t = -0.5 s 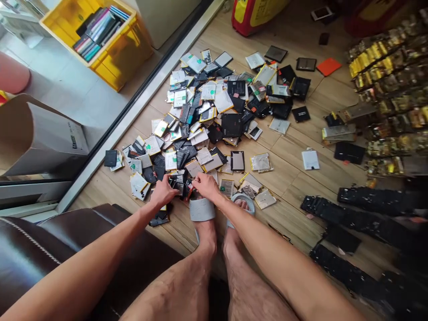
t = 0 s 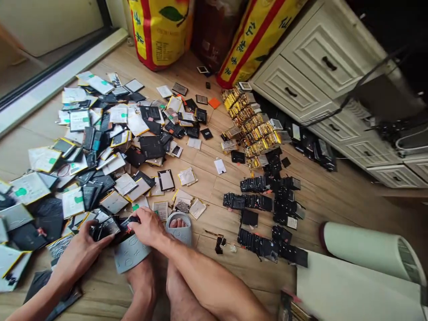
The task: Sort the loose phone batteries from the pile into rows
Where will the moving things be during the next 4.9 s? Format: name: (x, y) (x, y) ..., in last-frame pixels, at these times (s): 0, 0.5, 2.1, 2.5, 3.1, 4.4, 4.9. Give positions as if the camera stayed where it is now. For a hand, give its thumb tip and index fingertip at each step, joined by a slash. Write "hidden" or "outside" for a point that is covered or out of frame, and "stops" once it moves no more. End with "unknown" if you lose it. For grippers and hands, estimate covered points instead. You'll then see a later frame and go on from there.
stack of black phone batteries: (108, 231) (139, 227) (149, 244) (150, 232) (155, 232) (146, 229) (135, 229)
black battery with orange tab: (127, 228) (164, 230) (164, 233) (159, 223) (161, 230) hidden (161, 215)
right hand: (126, 226)/(127, 220) (172, 223)/(169, 218) (151, 250)/(166, 211) unknown

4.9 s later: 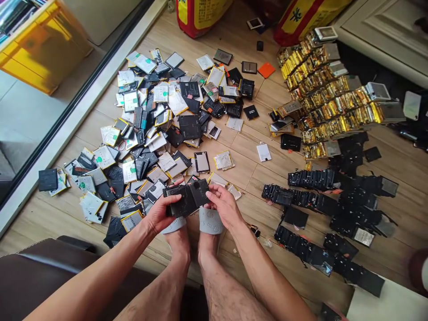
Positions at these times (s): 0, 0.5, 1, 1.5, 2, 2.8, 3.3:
stack of black phone batteries: (177, 202) (184, 205) (184, 210) (183, 212) (186, 215) (190, 214) (191, 212)
black battery with orange tab: (199, 193) (204, 195) (282, 196) (296, 199) hidden hidden hidden
left hand: (184, 195)/(185, 179) (190, 203)/(189, 188) (191, 209)/(191, 194) (192, 212)/(191, 197) (192, 210)/(192, 198) (187, 197)/(198, 197) (191, 198)/(194, 196)
right hand: (206, 192)/(206, 189) (207, 198)/(205, 196) (293, 199)/(287, 192) (302, 198)/(292, 191) (279, 204)/(279, 181) (271, 201)/(278, 190) (231, 213)/(232, 209)

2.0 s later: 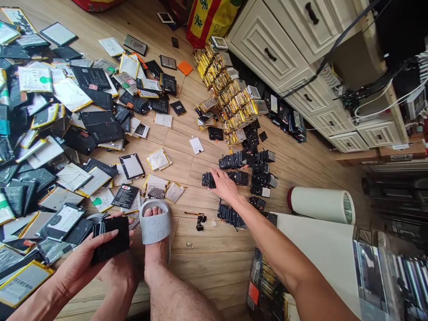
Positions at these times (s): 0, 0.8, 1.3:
left hand: (119, 229)/(121, 214) (106, 217)/(127, 210) (111, 216)/(119, 212)
right hand: (213, 189)/(209, 169) (207, 188)/(211, 177) (165, 215)/(168, 210)

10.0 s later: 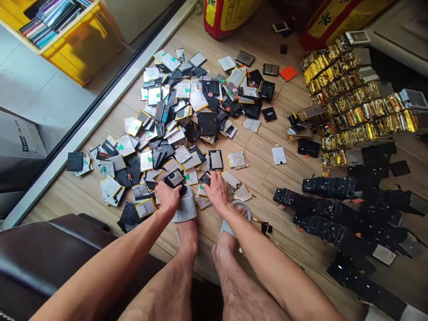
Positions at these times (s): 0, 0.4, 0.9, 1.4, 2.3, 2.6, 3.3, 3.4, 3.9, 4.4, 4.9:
black battery with grey label: (174, 179) (205, 182) (202, 189) (206, 196) (207, 200) hidden hidden hidden hidden hidden hidden
black battery with white lettering: (206, 179) (226, 186) (236, 194) (229, 197) (216, 203) (214, 204) (206, 198) (206, 199) (200, 199) (207, 201) (201, 201)
silver battery with black edges: hidden hidden (231, 179) (231, 179) (231, 179) (231, 179) (231, 179) (231, 179) (229, 180) (232, 191) (210, 197)
left hand: (180, 185)/(170, 182) (206, 191)/(204, 183) (210, 194)/(212, 183) (202, 182)/(212, 183) (213, 199)/(216, 193) (213, 202)/(213, 192) (215, 195)/(215, 191) (215, 196)/(214, 192) (209, 193)/(211, 186) (203, 181)/(214, 189) (199, 180)/(212, 185)
right hand: (202, 182)/(206, 175) (226, 183)/(226, 180) (234, 186)/(232, 188) unknown

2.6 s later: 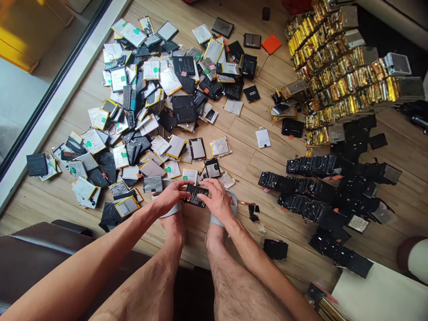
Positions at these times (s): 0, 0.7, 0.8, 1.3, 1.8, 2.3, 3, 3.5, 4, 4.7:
black battery with white lettering: (197, 196) (187, 191) (187, 192) (181, 192) (187, 194) (182, 194) (184, 194) (185, 194) (186, 194) (186, 201)
silver battery with black edges: (213, 168) (213, 168) (213, 168) (211, 170) (212, 181) (189, 191) (192, 197) (203, 192) (201, 192) (235, 160)
left hand: (194, 195)/(196, 184) (196, 187)/(197, 183) (196, 188)/(196, 183) (189, 186)/(192, 178) (181, 174)/(195, 181) (179, 173)/(194, 177) (188, 178)/(197, 184) (196, 193)/(195, 181) (199, 192)/(195, 182) (193, 188)/(195, 189)
right hand: (201, 195)/(199, 184) (184, 204)/(188, 192) (183, 205)/(187, 192) (212, 171)/(217, 162) (214, 184)/(215, 172) (194, 204)/(184, 197) (191, 211)/(191, 194) (203, 203)/(203, 184) (205, 189)/(202, 189) (244, 164)/(245, 160)

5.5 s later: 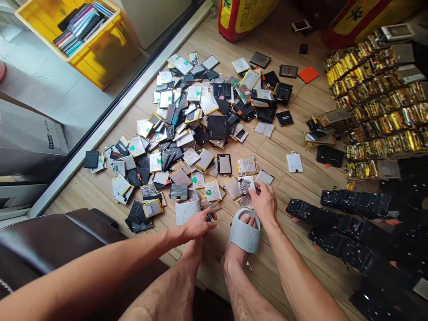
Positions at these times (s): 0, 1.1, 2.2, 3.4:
black battery with white lettering: (209, 216) (117, 188) (28, 190) (6, 218)
large black battery with fine print: hidden (213, 182) (54, 184) (3, 243)
left hand: (216, 227)/(215, 220) (132, 195)/(132, 188) outside/(60, 152) outside/(55, 177)
right hand: (251, 187)/(253, 182) (217, 190)/(212, 187) (33, 189)/(92, 184) outside/(12, 186)

